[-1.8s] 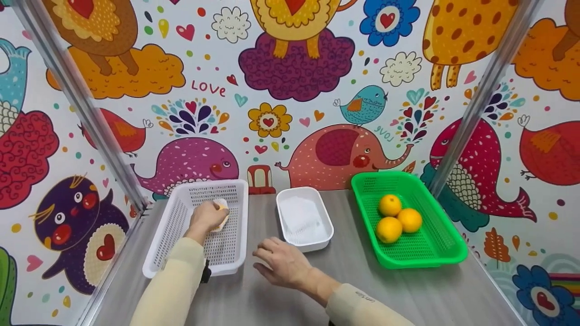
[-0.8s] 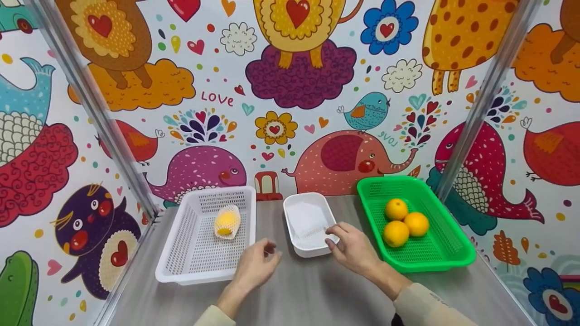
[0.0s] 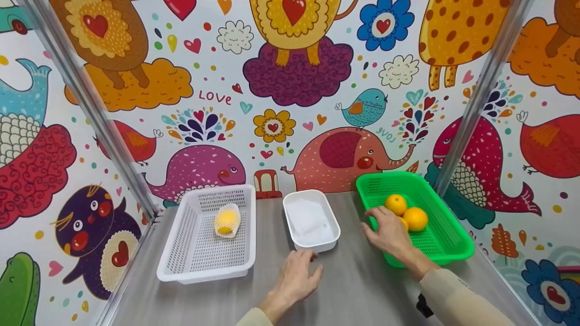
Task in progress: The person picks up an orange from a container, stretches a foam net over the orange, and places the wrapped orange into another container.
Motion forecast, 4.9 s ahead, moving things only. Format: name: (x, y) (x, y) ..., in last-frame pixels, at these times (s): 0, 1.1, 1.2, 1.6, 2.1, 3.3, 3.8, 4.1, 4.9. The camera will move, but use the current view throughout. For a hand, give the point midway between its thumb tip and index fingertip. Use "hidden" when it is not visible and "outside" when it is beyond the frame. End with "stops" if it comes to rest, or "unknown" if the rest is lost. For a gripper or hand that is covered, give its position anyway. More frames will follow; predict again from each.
orange: (400, 225) (393, 227) (393, 228) (391, 230) (390, 230) (390, 221) (385, 214) (373, 220) (334, 253)
left hand: (320, 267) (372, 260) (377, 261) (394, 261) (393, 258) (380, 261) (360, 254) (351, 250) (327, 263)
right hand: (363, 224) (390, 231) (390, 232) (389, 234) (389, 235) (389, 228) (382, 218) (368, 223) (328, 254)

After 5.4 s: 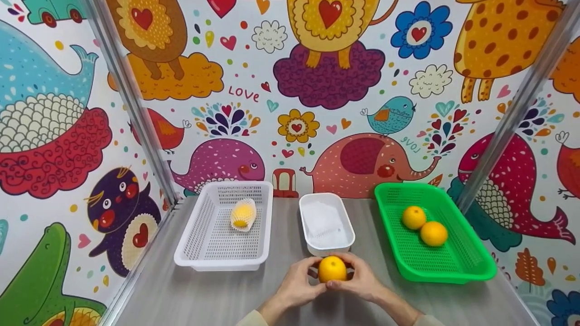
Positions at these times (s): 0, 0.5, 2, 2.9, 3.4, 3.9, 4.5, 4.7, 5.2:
orange: (332, 270) (328, 282) (327, 286) stops
left hand: (329, 278) (326, 290) (316, 266) (309, 232) (308, 227) (316, 226) (318, 227) (317, 229) (316, 224)
right hand: (328, 272) (325, 285) (323, 289) stops

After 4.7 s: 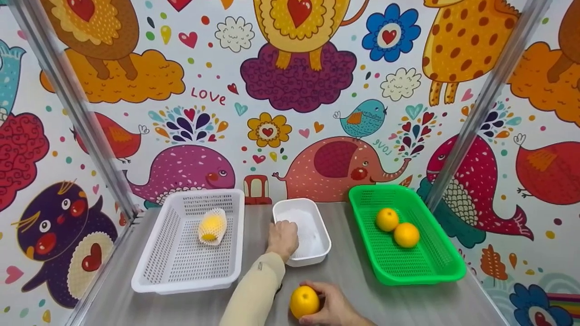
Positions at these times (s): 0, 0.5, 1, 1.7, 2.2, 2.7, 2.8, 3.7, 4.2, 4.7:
white foam net: (304, 228) (304, 229) (303, 229) (299, 231) (297, 239) (293, 255) (294, 256) (299, 275) (300, 274) (297, 279)
left hand: (292, 237) (291, 233) (288, 230) (278, 232) (278, 245) (276, 260) (277, 262) (279, 280) (277, 274) (305, 282)
right hand: (300, 304) (299, 305) (300, 305) (303, 307) (306, 301) (311, 285) (313, 280) (317, 272) (317, 271) (310, 275)

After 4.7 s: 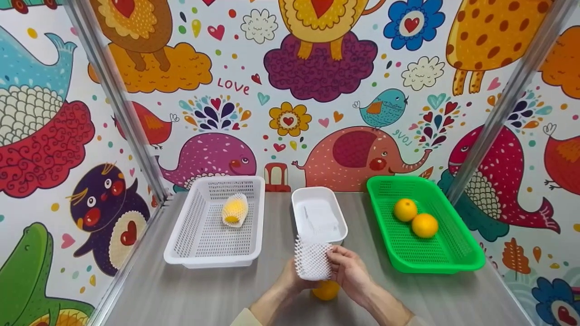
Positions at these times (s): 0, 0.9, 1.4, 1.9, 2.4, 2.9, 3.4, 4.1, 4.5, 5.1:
orange: (325, 289) (325, 289) (325, 289) (327, 284) (326, 280) (322, 273) (319, 268) (310, 261) (312, 265) (321, 263)
white foam net: (314, 259) (328, 267) (328, 273) (328, 278) (327, 276) (321, 268) (317, 265) (308, 259) (311, 264) (320, 262)
left hand: (321, 262) (315, 252) (313, 264) (313, 273) (312, 274) (306, 272) (310, 267) (306, 261) stops
right hand: (326, 256) (337, 252) (335, 260) (336, 273) (334, 273) (334, 267) (330, 265) (323, 267) stops

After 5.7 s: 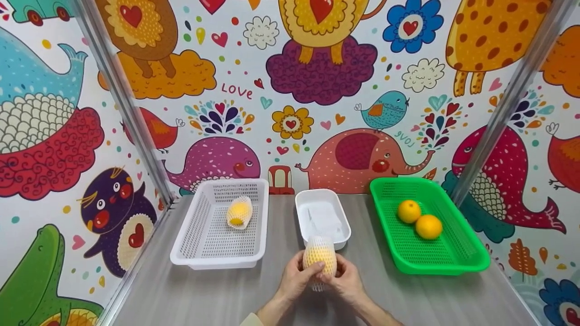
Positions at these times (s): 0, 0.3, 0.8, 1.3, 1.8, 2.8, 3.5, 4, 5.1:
orange: (319, 262) (312, 256) (286, 239) (247, 218) (220, 200) (215, 197) (220, 210) hidden (217, 216)
white foam net: (319, 260) (312, 255) (286, 237) (248, 216) (221, 198) (216, 196) (221, 207) hidden (218, 215)
left hand: (319, 260) (310, 254) (286, 236) (249, 220) (222, 206) (214, 206) (219, 214) unknown
right hand: (318, 267) (312, 269) (305, 270) (292, 271) (273, 270) (254, 264) (255, 263) (256, 263) (270, 248)

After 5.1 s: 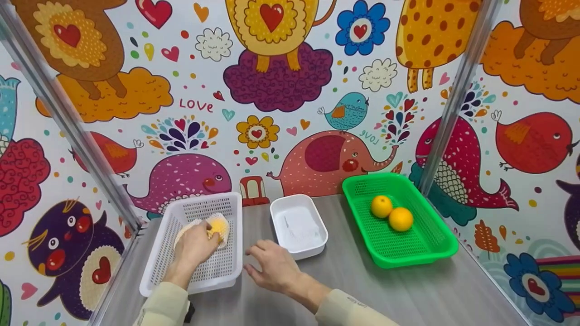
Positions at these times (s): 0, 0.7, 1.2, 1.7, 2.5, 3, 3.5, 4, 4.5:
left hand: (214, 235) (241, 256) (266, 269) (291, 279) (341, 274) (372, 256) (382, 262) stops
right hand: (246, 265) (285, 245) (321, 235) (355, 225) (392, 218) (396, 219) (396, 218) (395, 228) (394, 224)

